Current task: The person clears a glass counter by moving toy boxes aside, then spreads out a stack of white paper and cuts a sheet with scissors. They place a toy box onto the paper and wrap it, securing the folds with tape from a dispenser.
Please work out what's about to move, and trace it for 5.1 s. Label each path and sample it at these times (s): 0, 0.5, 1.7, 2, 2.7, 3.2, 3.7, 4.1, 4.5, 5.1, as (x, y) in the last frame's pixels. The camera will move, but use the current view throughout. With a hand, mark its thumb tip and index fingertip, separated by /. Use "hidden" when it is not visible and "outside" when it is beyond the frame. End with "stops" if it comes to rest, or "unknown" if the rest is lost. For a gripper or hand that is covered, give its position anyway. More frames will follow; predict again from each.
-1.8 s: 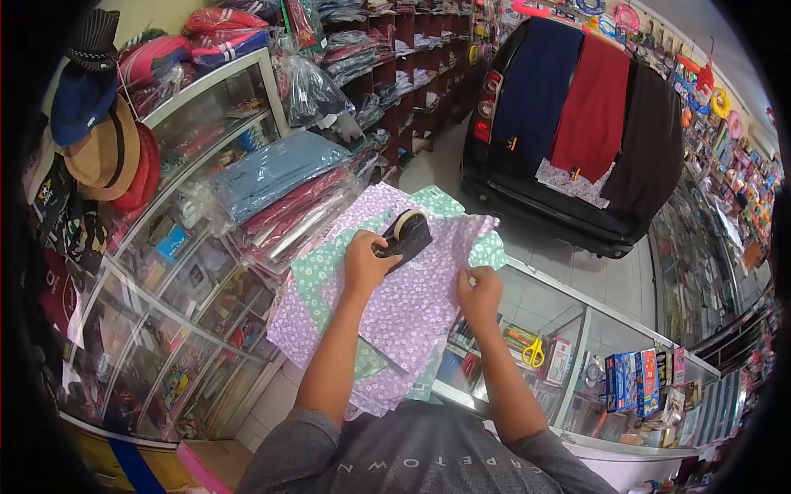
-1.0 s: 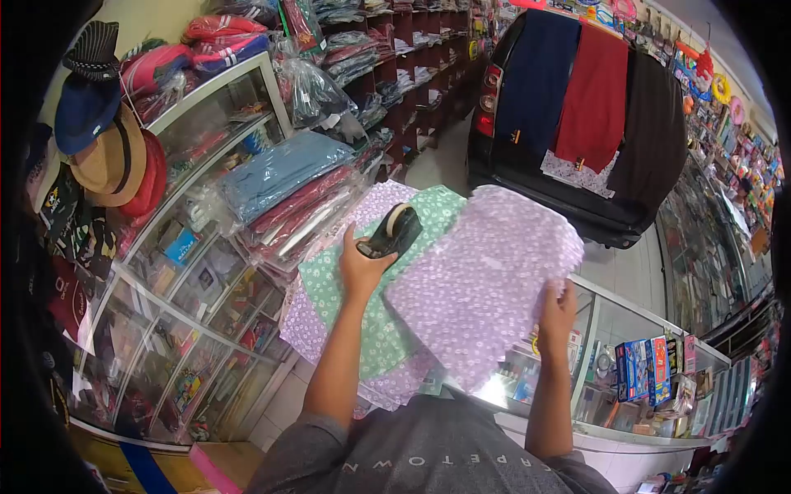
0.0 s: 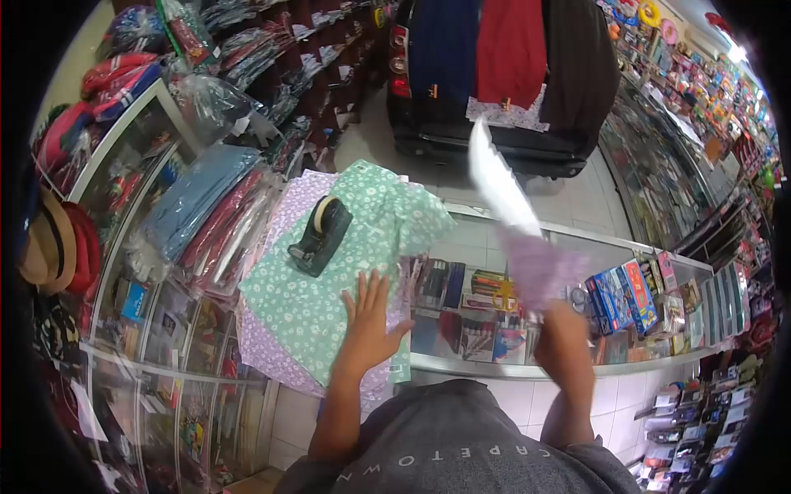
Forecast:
purple floral wrapping paper sheet: (525, 235) (484, 310) (529, 302) (504, 306) (471, 315) (475, 309) (502, 298) (494, 298) stops
yellow-handled scissors: (507, 289) (507, 289) (507, 289) (507, 289) (507, 289) (553, 300) (586, 282) (521, 296) (508, 308) (424, 259)
left hand: (411, 321)/(386, 278) (426, 345)/(401, 296) (579, 339)/(532, 288) (550, 328)/(516, 282) (479, 341)/(449, 284) (516, 360)/(523, 325) (534, 367)/(546, 338) (507, 317)/(517, 298) (502, 320)/(515, 301) (430, 269)/(422, 239)
right hand: (540, 325)/(529, 297) (494, 348)/(501, 308) (575, 332)/(567, 311) (553, 353)/(542, 323) (503, 327)/(504, 292) (549, 322)/(556, 314) (579, 309)/(593, 292) (520, 316)/(523, 297) (517, 339)/(509, 316) (491, 358)/(493, 313)

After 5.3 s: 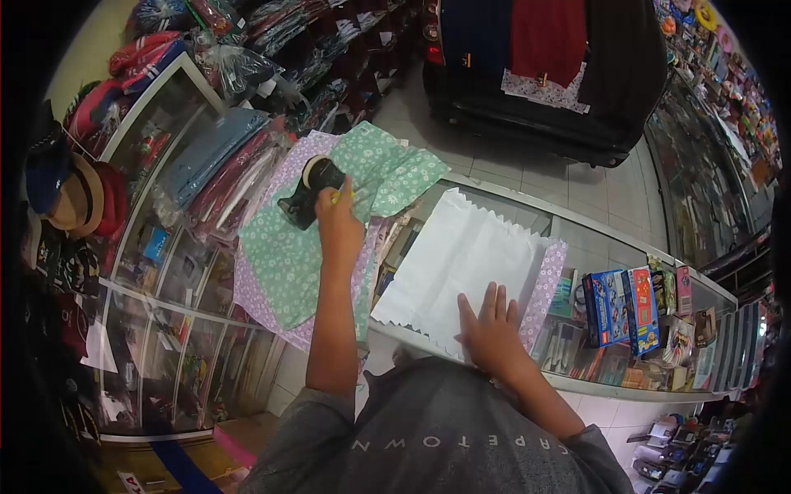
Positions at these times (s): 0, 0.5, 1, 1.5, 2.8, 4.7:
purple floral wrapping paper sheet: (467, 278) (467, 278) (489, 276) (488, 272) (488, 279) (474, 275)
yellow-handled scissors: (335, 196) (379, 210) (368, 209) stops
blue toy brick box: (607, 306) (607, 306) (607, 306) (607, 306) (607, 306) (534, 303)
left hand: (347, 203)/(343, 177) (377, 222)/(372, 191) (487, 293)/(490, 258) (527, 301)/(542, 273) (502, 246)/(508, 219) (544, 278)/(556, 284)
right hand: (459, 336)/(464, 296) (460, 331)/(462, 290) (499, 321)/(520, 279) (529, 305)/(545, 275) (503, 247)/(516, 219) (553, 361)/(595, 304)

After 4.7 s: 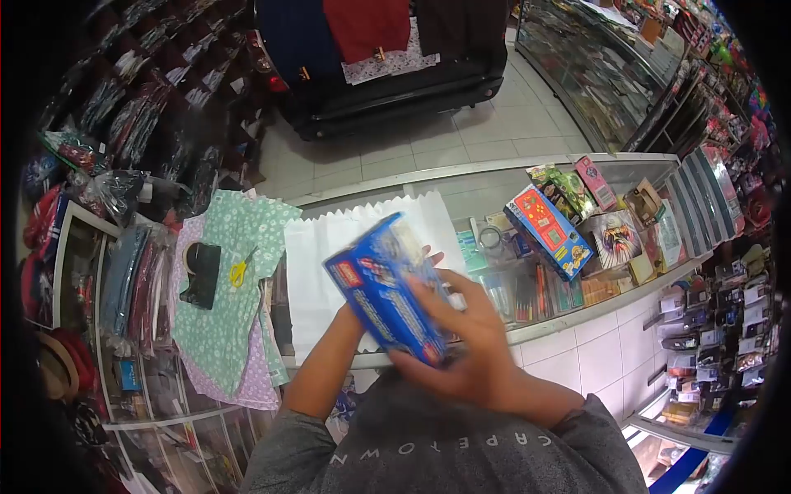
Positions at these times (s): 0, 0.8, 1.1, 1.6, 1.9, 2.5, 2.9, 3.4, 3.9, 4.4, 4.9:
blue toy brick box: (389, 290) (409, 261) (415, 258) (406, 256) (395, 261) (364, 271) stops
left hand: (404, 256)/(434, 251) (400, 279)/(382, 216) (408, 296)/(391, 219) (404, 308)/(378, 233) (407, 313)/(387, 251) (378, 316)/(355, 262) (365, 311)/(335, 257) unknown
right hand: (406, 350)/(420, 275) (416, 309)/(433, 253) (436, 312)/(437, 270) (434, 319)/(426, 275) (436, 314)/(431, 269) (419, 310)/(406, 273) (358, 287)/(352, 254) (358, 287)/(354, 252) (366, 299)/(356, 252) (380, 308)/(375, 259) (435, 291)/(430, 287)

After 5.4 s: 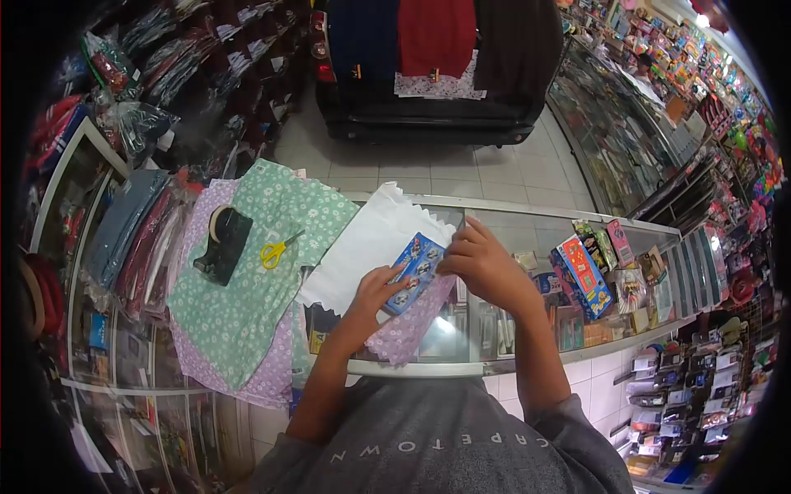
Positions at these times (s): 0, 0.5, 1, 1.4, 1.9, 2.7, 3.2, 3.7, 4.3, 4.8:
purple floral wrapping paper sheet: (389, 272) (383, 273) (389, 278) (390, 277) (389, 277) (395, 279) (394, 279) (391, 278) (388, 272) (408, 276)
blue toy brick box: (413, 272) (404, 254) (401, 261) (400, 262) (406, 255) (404, 255) (406, 254) (405, 254) (408, 247) hidden
left hand: (400, 317)/(411, 279) (391, 304)/(393, 275) (380, 299)/(385, 273) (374, 276)/(380, 266) (400, 279)/(394, 272) (397, 278)/(393, 271) (394, 279)/(391, 272) (392, 281)/(388, 270) (342, 260)/(329, 249) (405, 290)/(403, 276)
right hand: (456, 275)/(444, 271) (417, 261)/(425, 248) (405, 316)/(425, 261) (407, 312)/(424, 259) (407, 308)/(423, 258) (419, 293)/(422, 258) (420, 292)/(421, 258) (420, 294)/(412, 266) (416, 294)/(404, 274) (417, 294)/(412, 277)

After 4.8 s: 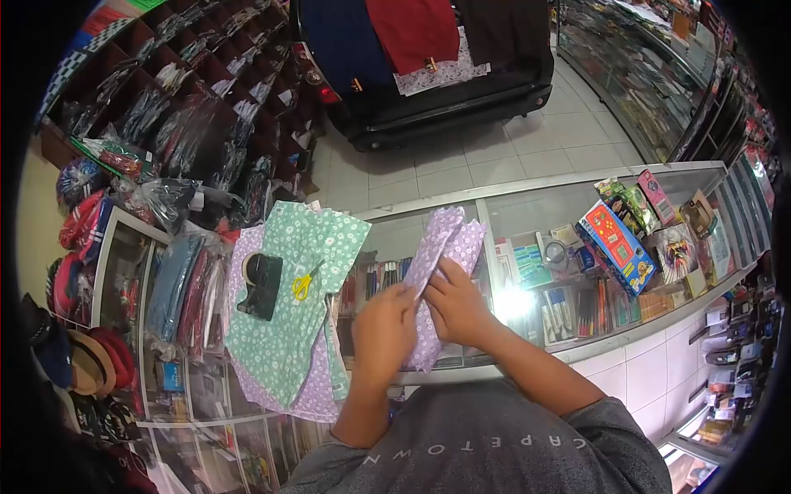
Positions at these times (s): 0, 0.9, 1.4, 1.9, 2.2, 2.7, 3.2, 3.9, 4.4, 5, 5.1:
purple floral wrapping paper sheet: (433, 282) (431, 282) (422, 285) (413, 276) (370, 276) (398, 298) (422, 285) (428, 312) (423, 312) (407, 316) (408, 316)
left hand: (411, 302)/(410, 289) (424, 333)/(422, 295) (417, 321)/(417, 298) (400, 314)/(371, 293) (407, 309)/(370, 281) (393, 316)/(364, 269) (401, 306)/(379, 268) (414, 316)/(402, 286) (406, 297)/(403, 290) (433, 347)/(414, 308) (431, 345)/(415, 307)
right hand: (431, 303)/(422, 287) (473, 282)/(460, 267) (444, 312)/(436, 279) (431, 309)/(403, 257) (403, 322)/(401, 262) (414, 312)/(424, 263) (425, 301)/(434, 274) (453, 329)/(464, 340) (423, 296)/(418, 269) (414, 298)/(413, 283) (413, 298)/(414, 283)

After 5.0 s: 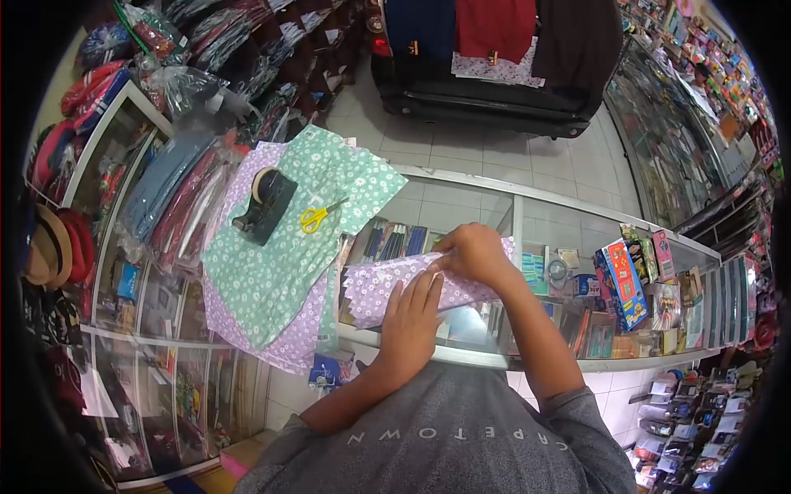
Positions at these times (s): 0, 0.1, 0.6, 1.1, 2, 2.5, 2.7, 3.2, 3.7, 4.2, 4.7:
purple floral wrapping paper sheet: (424, 283) (425, 283) (424, 281) (425, 287) (312, 270) (288, 211) (257, 233) (278, 276) (292, 279) stops
left hand: (440, 321)/(438, 276) (438, 319)/(439, 275) (433, 312)/(437, 275) (418, 324)/(429, 278) (320, 303)/(303, 268) (334, 300)/(314, 269) (348, 304)/(333, 273) (352, 308)/(343, 278) (279, 268)/(272, 254) (287, 267)/(281, 256) (310, 287)/(298, 258)
right hand: (436, 267)/(438, 252) (436, 267)/(439, 252) (461, 306)/(438, 257) (462, 310)/(437, 266) (342, 290)/(316, 255) (333, 243)/(320, 192) (302, 261)/(279, 211) (308, 289)/(277, 258) (327, 292)/(297, 262) (298, 258)/(306, 245) (298, 257)/(307, 246)

